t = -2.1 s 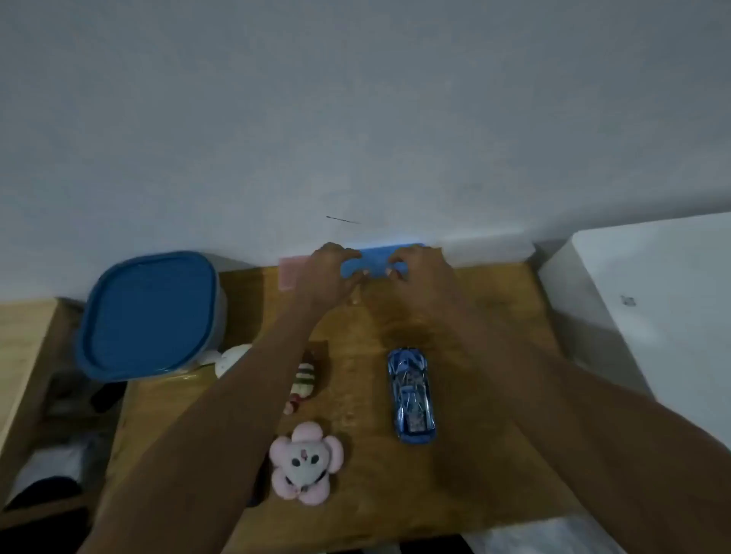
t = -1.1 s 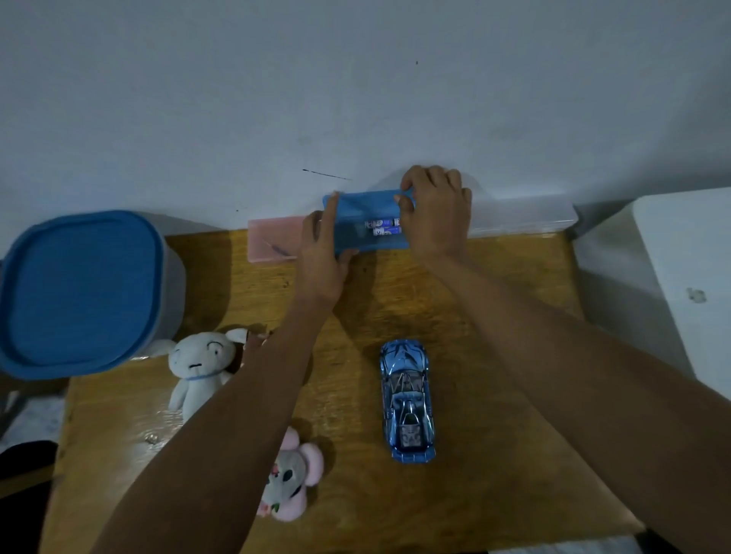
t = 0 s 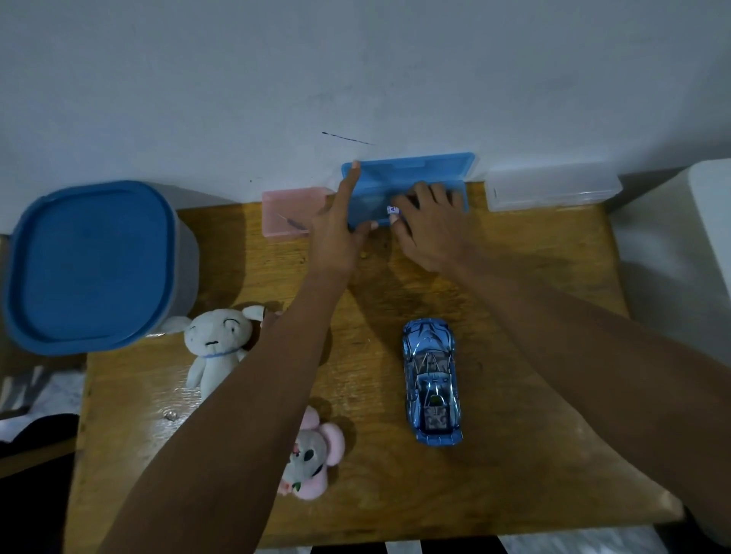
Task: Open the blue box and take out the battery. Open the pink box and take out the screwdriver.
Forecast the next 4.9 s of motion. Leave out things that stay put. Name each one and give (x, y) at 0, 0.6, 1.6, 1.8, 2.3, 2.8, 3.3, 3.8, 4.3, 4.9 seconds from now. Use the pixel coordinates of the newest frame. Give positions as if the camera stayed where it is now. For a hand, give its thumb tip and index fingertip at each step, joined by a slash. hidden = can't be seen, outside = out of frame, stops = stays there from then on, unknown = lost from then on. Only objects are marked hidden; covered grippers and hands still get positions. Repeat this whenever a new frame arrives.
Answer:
bunch of blue-white batteries: (394, 211) (401, 211) (413, 251) (413, 251) (425, 247) stops
left hand: (368, 225)/(349, 163) (365, 226)/(350, 164) (365, 223)/(347, 164) (366, 224)/(347, 163) (370, 225)/(349, 159) (367, 224)/(363, 186) (369, 213)/(358, 191) (295, 223)/(297, 210) (284, 236)/(273, 202) (281, 238)/(274, 202)
right hand: (398, 216)/(405, 205) (392, 208)/(403, 200) (406, 247)/(416, 238) (407, 248)/(412, 241) (439, 175)/(443, 153) (434, 212)/(437, 198) (434, 201)/(450, 180) (338, 203)/(340, 189) (324, 232)/(317, 221) (311, 228)/(309, 206)

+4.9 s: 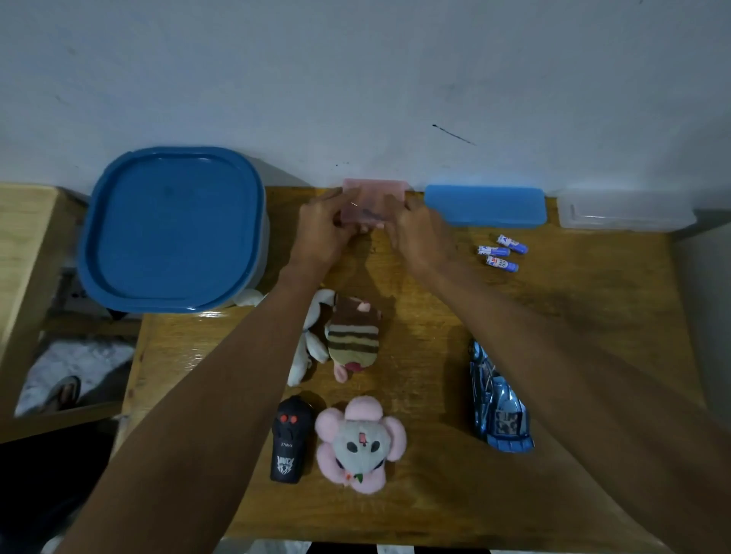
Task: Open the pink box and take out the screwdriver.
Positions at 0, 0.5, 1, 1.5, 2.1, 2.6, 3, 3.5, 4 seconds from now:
blue toy car: (498, 402) (498, 402) (498, 402) (498, 402) (498, 402) (498, 402) (498, 402) (498, 402) (506, 378)
small black screwdriver: (369, 212) (369, 212) (369, 212) (367, 219) (399, 158) (394, 214) (401, 209) (516, 234) (604, 319)
left hand: (355, 225)/(354, 188) (359, 222)/(348, 172) (352, 216)/(328, 158) (351, 222)/(333, 151) (354, 222)/(333, 154) (356, 227)/(353, 197) (359, 221)/(356, 193) (501, 318)/(495, 290) (544, 418)/(521, 333)
right hand: (390, 219)/(389, 198) (388, 211)/(394, 198) (406, 166)/(413, 157) (376, 213)/(381, 214) (414, 174)/(410, 152) (397, 218)/(396, 210) (409, 214)/(402, 206) (523, 249)/(526, 256) (618, 340)/(613, 338)

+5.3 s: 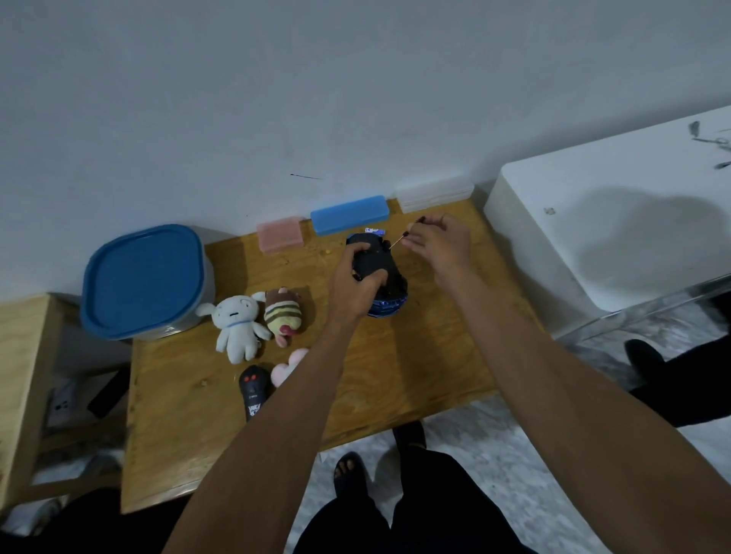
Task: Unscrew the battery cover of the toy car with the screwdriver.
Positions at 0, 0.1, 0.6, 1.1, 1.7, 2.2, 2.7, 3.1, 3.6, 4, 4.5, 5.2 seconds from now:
blue toy car: (378, 274) (380, 273) (378, 269) (376, 270) (378, 267) (377, 268) (375, 267) (373, 266) (372, 265) (369, 262) (367, 266) (376, 272)
small black screwdriver: (407, 233) (405, 230) (397, 228) (390, 225) (387, 217) (384, 215) (381, 215) (377, 217) (380, 210) (374, 213) (400, 202) (426, 302)
black battery cover: (378, 271) (380, 269) (379, 264) (377, 265) (378, 260) (375, 260) (373, 259) (370, 259) (369, 259) (366, 256) (367, 262) (377, 271)
left hand: (386, 276)/(373, 248) (387, 278)/(374, 248) (384, 278)/(373, 246) (381, 280)/(368, 248) (383, 273)/(369, 244) (383, 275)/(370, 245) (382, 274)/(368, 243) (379, 275)/(364, 245) (379, 275)/(364, 245) (378, 273)/(363, 244) (374, 281)/(362, 248) (378, 290)/(369, 258)
right hand: (411, 228)/(416, 223) (407, 224)/(413, 220) (399, 223)/(405, 219) (389, 225)/(393, 214) (383, 216)/(387, 204) (386, 215)/(386, 194) (380, 216)/(382, 203) (374, 215)/(378, 199) (379, 212)/(381, 190) (370, 215)/(374, 200) (399, 209)/(404, 193) (429, 307)/(425, 301)

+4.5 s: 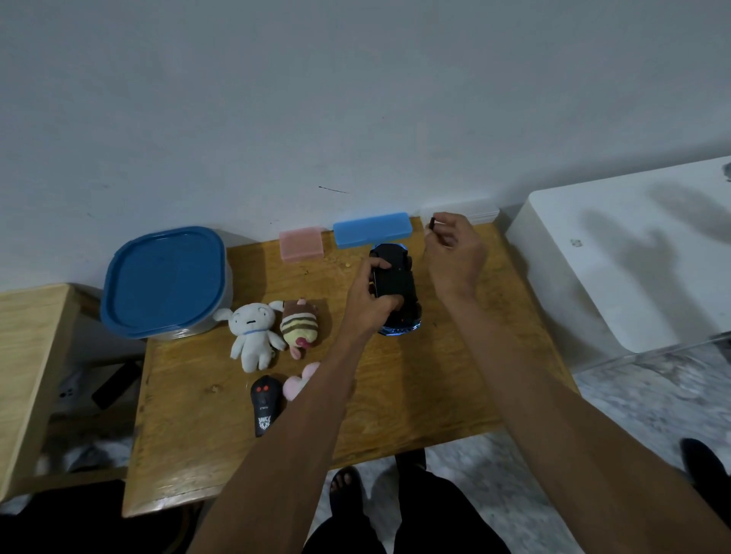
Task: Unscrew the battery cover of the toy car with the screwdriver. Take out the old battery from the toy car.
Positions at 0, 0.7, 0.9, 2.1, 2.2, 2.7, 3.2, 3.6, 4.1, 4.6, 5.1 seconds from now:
blue toy car: (395, 288) (401, 294) (398, 296) (383, 303) (383, 303) (384, 298) (389, 294) stops
small black screwdriver: (432, 226) (445, 325) hidden hidden hidden hidden hidden hidden hidden hidden hidden
black battery cover: (394, 283) (401, 293) (398, 294) (423, 334) (419, 342) stops
bunch of blue-white batteries: hidden hidden hidden (383, 301) (383, 301) (384, 296) (390, 293) (390, 294) (394, 296) (397, 294) (401, 292)
left hand: (399, 303)/(389, 269) (401, 311)/(394, 278) (399, 314)/(394, 280) (386, 321)/(379, 281) (386, 320)/(378, 280) (390, 315)/(380, 276) (403, 329)/(384, 274) (399, 331)/(381, 276) (401, 332)/(383, 276) (405, 328)/(387, 272) (408, 331)/(389, 274)
right hand: (430, 232)/(437, 217) (448, 330)/(444, 324) (435, 302)/(440, 296) (421, 324)/(422, 320) (422, 326)/(424, 325) (401, 282)/(407, 286) (397, 280)/(398, 281) (389, 280)/(397, 282) (406, 275)/(402, 271) (385, 290)/(384, 288) (388, 290)/(387, 292)

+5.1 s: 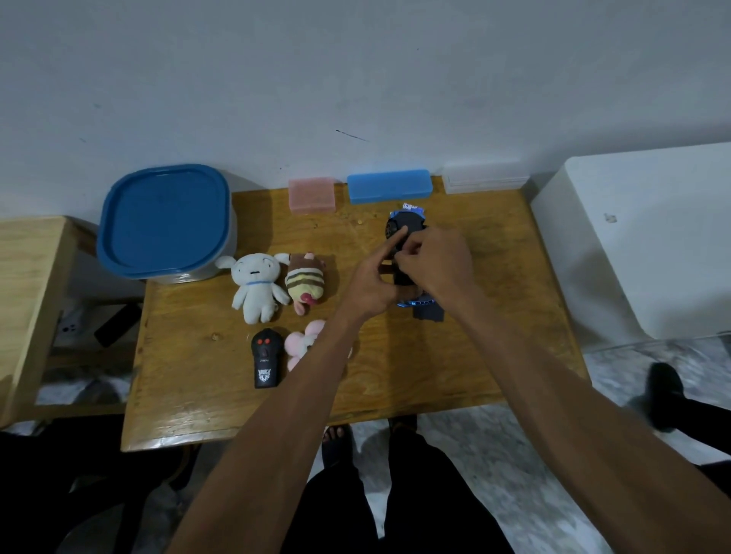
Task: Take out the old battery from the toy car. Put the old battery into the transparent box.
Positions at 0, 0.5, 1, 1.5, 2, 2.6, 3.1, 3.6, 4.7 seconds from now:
blue toy car: (407, 254) (411, 253) (408, 253) (405, 248) (404, 246) (400, 271) (394, 280) (388, 269) (388, 269)
bunch of blue-white batteries: (417, 254) (421, 252) (411, 261) (422, 258) (427, 254) (469, 245) (473, 257) (513, 212) (515, 164)
left hand: (421, 296)/(405, 233) (413, 292)/(405, 230) (411, 293)/(399, 227) (416, 290)/(401, 226) (414, 284)/(396, 224) (398, 309)/(395, 245) (393, 316)/(389, 256) (459, 212)/(448, 191) (466, 192)/(453, 154)
right hand: (403, 250)/(402, 253) (411, 245)/(412, 241) (434, 236)/(434, 262) (422, 252)/(425, 254) (412, 243)/(426, 249) (454, 228)/(448, 236) (459, 246)/(451, 250) (497, 198)/(498, 194) (497, 156)/(510, 160)

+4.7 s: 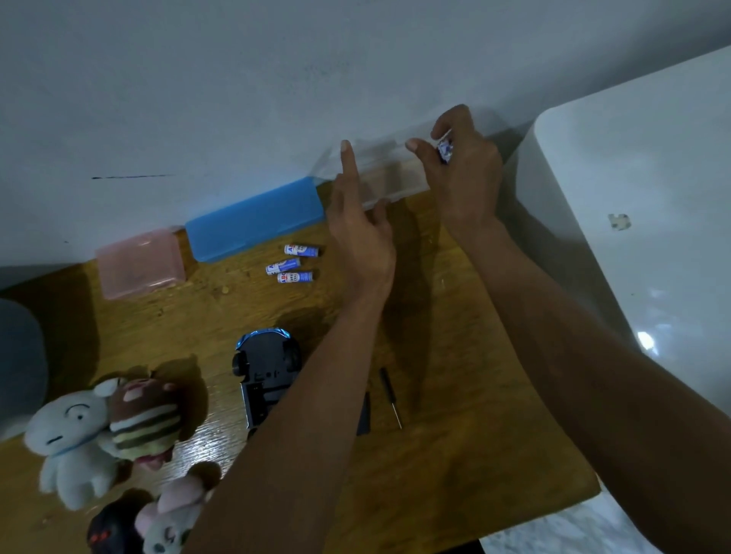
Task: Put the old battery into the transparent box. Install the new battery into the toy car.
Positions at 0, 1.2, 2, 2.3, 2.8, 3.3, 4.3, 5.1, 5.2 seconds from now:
transparent plastic box: (394, 166) (394, 162) (404, 173) (404, 172) (392, 177) (409, 176) stops
blue toy car: (267, 375) (267, 375) (267, 375) (267, 375) (267, 375) (267, 375) (267, 382) (237, 393) (238, 394)
bunch of blue-white batteries: (292, 265) (292, 265) (292, 265) (292, 265) (292, 265) (280, 271) hidden (245, 382) (243, 387)
bunch of blue-white batteries: (445, 148) (408, 177) (417, 176) stops
left hand: (379, 202)/(337, 150) (378, 204)/(334, 145) (391, 200)/(363, 171) (387, 197)/(362, 170) (368, 214)/(353, 179) (258, 333)/(246, 296) (287, 449)/(230, 341) (253, 462)/(184, 355) (254, 465)/(184, 357)
right hand: (412, 138)/(438, 136) (394, 167)/(412, 163) (425, 177)/(436, 158) (429, 174)/(448, 151) (416, 160)/(430, 140) (281, 283)/(276, 252) (280, 310)/(292, 298) (217, 388)/(236, 380) (214, 393)/(235, 384)

